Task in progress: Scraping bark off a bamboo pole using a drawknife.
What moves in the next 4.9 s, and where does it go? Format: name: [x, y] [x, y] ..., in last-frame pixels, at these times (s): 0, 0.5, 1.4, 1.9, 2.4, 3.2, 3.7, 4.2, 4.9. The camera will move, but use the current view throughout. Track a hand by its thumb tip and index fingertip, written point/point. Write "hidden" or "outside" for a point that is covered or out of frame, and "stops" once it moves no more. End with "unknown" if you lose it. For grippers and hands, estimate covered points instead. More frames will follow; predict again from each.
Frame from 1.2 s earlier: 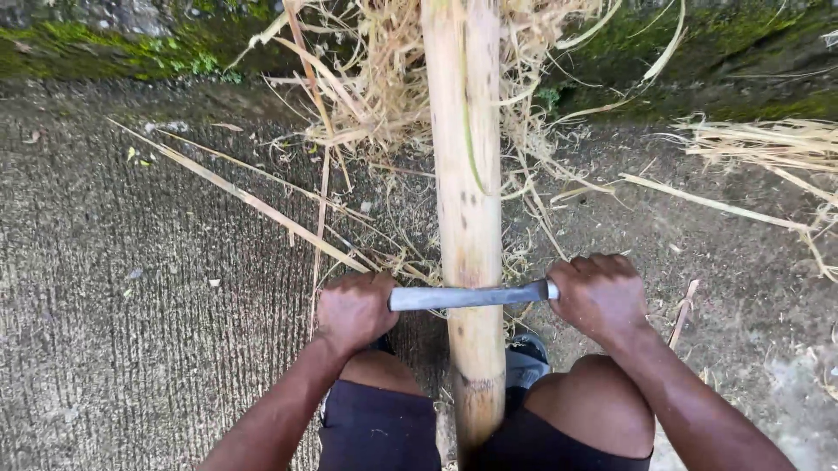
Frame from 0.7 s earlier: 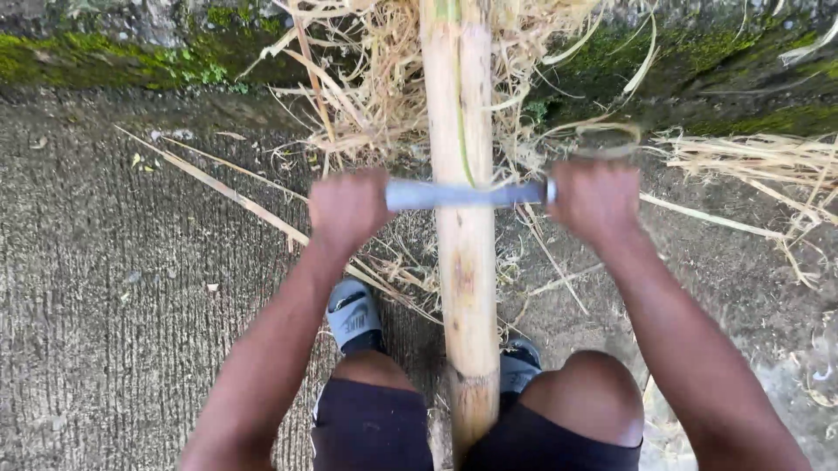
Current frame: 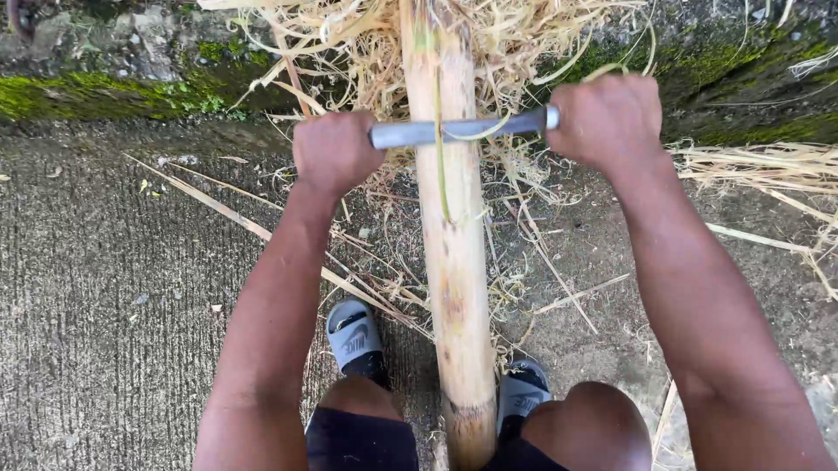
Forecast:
long steel knife: [465, 130] [454, 13] [481, 279] [472, 171] [467, 258] [462, 160] [456, 125] [469, 95] [457, 205]
pale bamboo pole: [452, 235] [452, 235] [452, 235] [452, 235] [452, 235] [452, 235] [459, 225] [452, 200] [466, 178]
left hand: [371, 139]/[367, 142] [366, 27]/[345, 18] [401, 292]/[392, 288] [386, 176]/[376, 174] [385, 255]/[376, 248] [423, 295]/[376, 243] [488, 349]/[446, 305] [455, 149]/[414, 137] [458, 274]/[421, 222]
right hand: [559, 109]/[575, 127] [537, 18]/[552, 9] [572, 266]/[578, 274] [567, 161]/[579, 179] [555, 243]/[570, 259] [552, 219]/[555, 234] [555, 188]/[561, 212] [571, 161]/[571, 179] [551, 232]/[557, 229]

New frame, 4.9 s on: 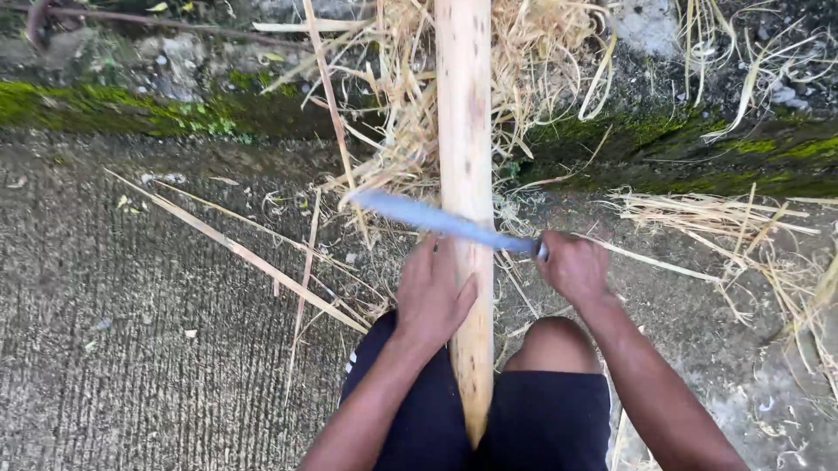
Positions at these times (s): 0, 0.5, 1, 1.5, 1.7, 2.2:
long steel knife: [458, 226] [465, 210] [450, 244] [442, 119] [456, 256] [443, 55]
pale bamboo pole: [467, 203] [453, 218] stops
left hand: [474, 281]/[443, 235] [388, 185]/[375, 196] [378, 228]/[366, 231] [355, 124]/[348, 127] [375, 238]/[371, 238] [354, 62]/[352, 56]
right hand: [541, 250]/[546, 248] [540, 210]/[549, 219] [516, 230]/[528, 234] [524, 124]/[536, 133] [531, 229]/[540, 233] [525, 63]/[535, 71]

